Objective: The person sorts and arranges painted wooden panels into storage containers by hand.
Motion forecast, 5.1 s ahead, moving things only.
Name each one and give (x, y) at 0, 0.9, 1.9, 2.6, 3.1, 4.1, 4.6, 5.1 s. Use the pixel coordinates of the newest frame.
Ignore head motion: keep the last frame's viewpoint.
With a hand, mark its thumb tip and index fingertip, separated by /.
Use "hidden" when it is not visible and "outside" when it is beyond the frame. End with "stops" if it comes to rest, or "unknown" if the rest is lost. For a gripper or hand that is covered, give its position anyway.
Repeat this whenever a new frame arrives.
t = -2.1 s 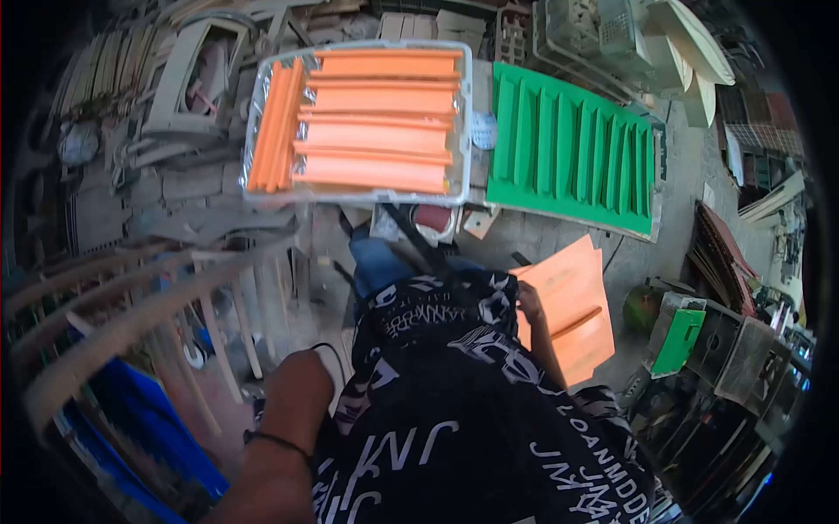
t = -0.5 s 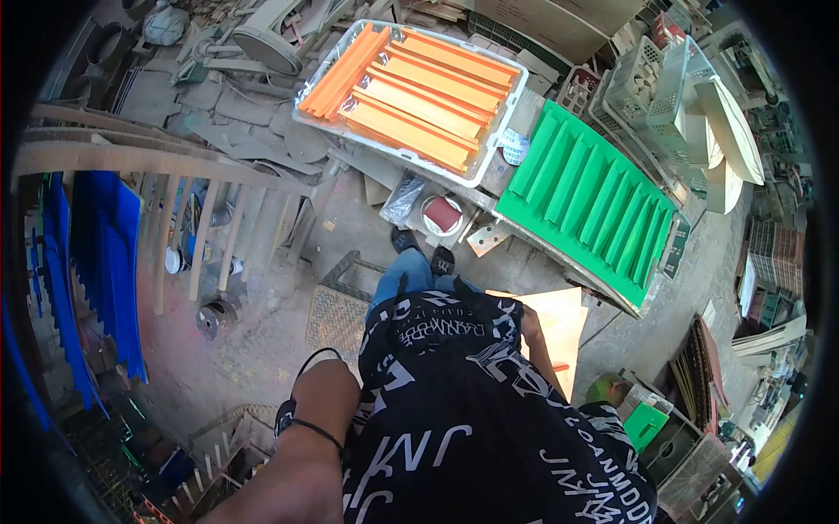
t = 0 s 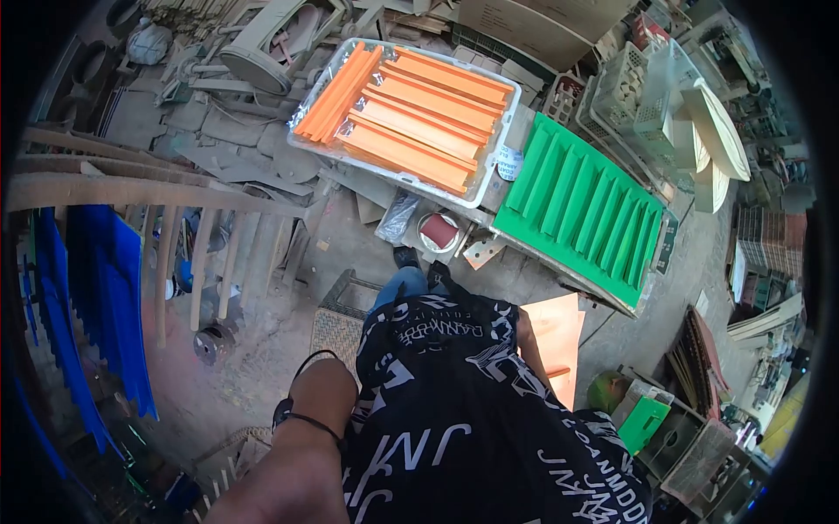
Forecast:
left hand: outside (81, 413)/(39, 363) (363, 386)/(357, 380) (387, 446)/(387, 441) (402, 478)/(405, 472) (435, 509)/(434, 505) (401, 509)/(402, 505) (379, 509)/(380, 507)
right hand: (508, 306)/(500, 306) (483, 289)/(480, 283) (496, 395)/(488, 387) (493, 444)/(493, 440) (490, 445)/(488, 440) (415, 452)/(417, 448) (379, 498)/(379, 492) (412, 468)/(417, 464)

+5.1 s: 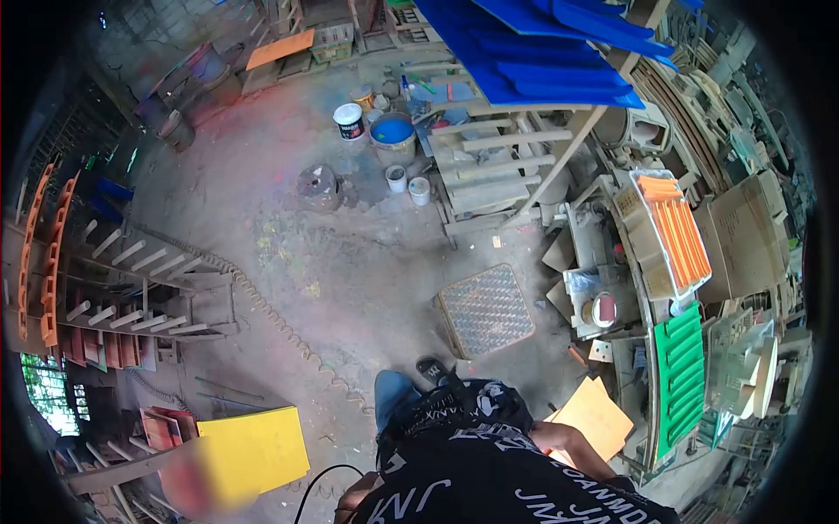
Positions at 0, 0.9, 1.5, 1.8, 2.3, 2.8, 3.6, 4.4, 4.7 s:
left hand: (373, 471)/(376, 470) (292, 379)/(294, 381) (300, 360)/(300, 363) (299, 363)/(298, 365) (297, 377)/(295, 379) (298, 381)/(295, 384) (297, 392)/(292, 394) (341, 378)/(348, 383) (307, 339)/(315, 341)
right hand: (520, 442)/(517, 443) (395, 456)/(398, 459) (368, 462)/(374, 452) (364, 465)/(365, 458) (374, 472)/(370, 466) (393, 468)/(391, 464) (446, 435)/(446, 444) (475, 357)/(476, 366) (418, 270)/(420, 280)

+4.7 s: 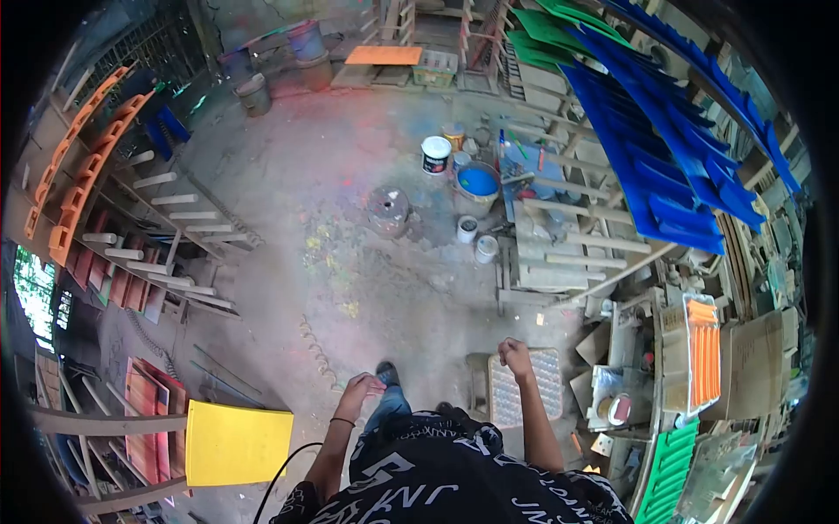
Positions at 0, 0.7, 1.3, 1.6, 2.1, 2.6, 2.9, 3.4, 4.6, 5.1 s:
clear plastic sheet: hidden hidden hidden hidden hidden (436, 68) (436, 68) (436, 68) (437, 66) (445, 42)
left hand: (371, 378)/(378, 382) (299, 278)/(305, 278) (283, 237)/(286, 244) (282, 192)/(284, 197) (303, 111)/(303, 116) (338, 83)/(338, 87) (365, 60)/(366, 63) (386, 43)/(387, 46) (412, 65)/(407, 64) (412, 61)/(409, 63)
right hand: (500, 343)/(498, 352) (441, 357)/(441, 358) (389, 167)/(389, 166) (382, 177)/(383, 175) (364, 149)/(367, 146) (419, 84)/(420, 83) (426, 55)/(426, 56) (433, 54)/(432, 54) (436, 71)/(437, 72) (450, 48)/(453, 50)

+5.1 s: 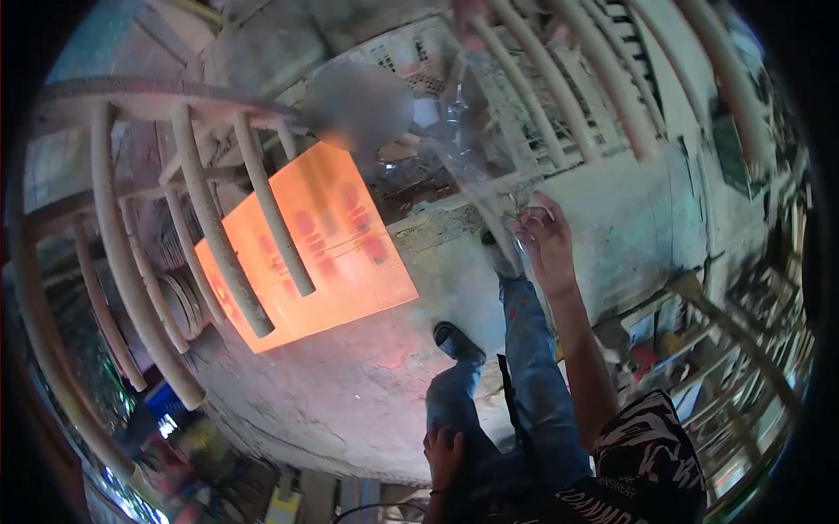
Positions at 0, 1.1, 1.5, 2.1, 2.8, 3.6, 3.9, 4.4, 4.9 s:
clear plastic sheet: (475, 170) outside outside outside outside outside outside outside outside
left hand: (461, 435)/(451, 428) outside outside outside outside outside outside outside outside
right hand: (531, 218)/(535, 199) outside outside outside outside outside outside outside outside

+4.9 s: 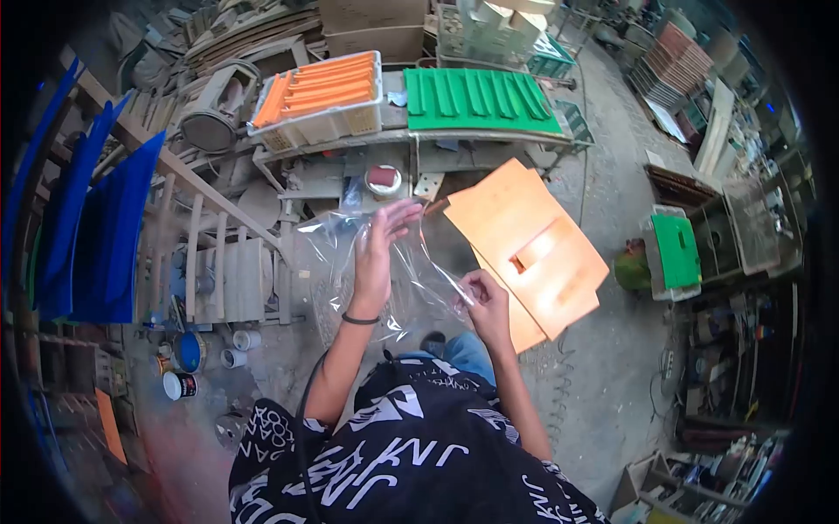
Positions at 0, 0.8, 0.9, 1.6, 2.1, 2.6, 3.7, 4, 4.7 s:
clear plastic sheet: (391, 275) (374, 121) (370, 113) (295, 58) (301, 52) (312, 61) (311, 64) (314, 66) (315, 69)
left hand: (378, 208)/(410, 202) (348, 65)/(357, 73) (346, 56)/(353, 63) (326, 16)/(319, 22) (354, 20)/(347, 25) (376, 36)/(374, 39) (349, 57)/(345, 55) (361, 64)/(357, 58) (373, 76)/(369, 62)
right hand: (462, 286)/(464, 286) (431, 141)/(429, 154) (425, 135)/(423, 148) (336, 87)/(331, 97) (340, 68)/(334, 77) (343, 79)/(337, 83) (351, 78)/(342, 85) (350, 77)/(339, 83) (355, 88)/(355, 95)

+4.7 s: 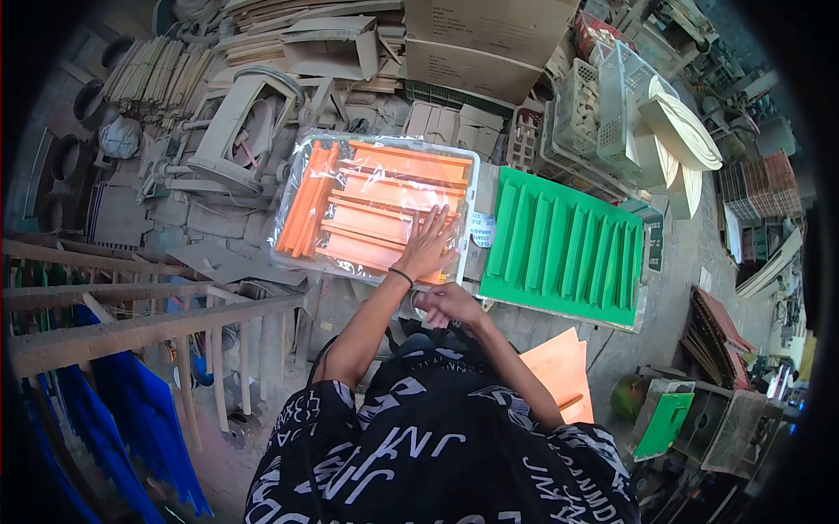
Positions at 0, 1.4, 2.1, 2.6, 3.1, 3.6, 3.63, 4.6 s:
clear plastic sheet: (371, 210) (370, 213) (370, 211) (370, 212) (381, 210) (429, 221) (434, 225) (440, 222)
narrow orange wooden channel piece: (569, 403) (569, 403) (569, 403) (569, 403) (569, 403) (569, 403) (569, 403) (558, 417)
left hand: (458, 250)/(458, 216) (423, 255)/(420, 247) (456, 271)/(454, 261) (456, 270)/(455, 261) (457, 269)/(457, 258) (464, 273)/(464, 267) (465, 273)/(465, 267) (457, 269)/(458, 265)
right hand: (425, 297)/(423, 305) (459, 198)/(463, 184) (459, 201)/(471, 182) (459, 202)/(472, 184) (471, 210)/(480, 189) (518, 387)/(523, 390) (516, 393)/(522, 397) (543, 418)/(544, 434)

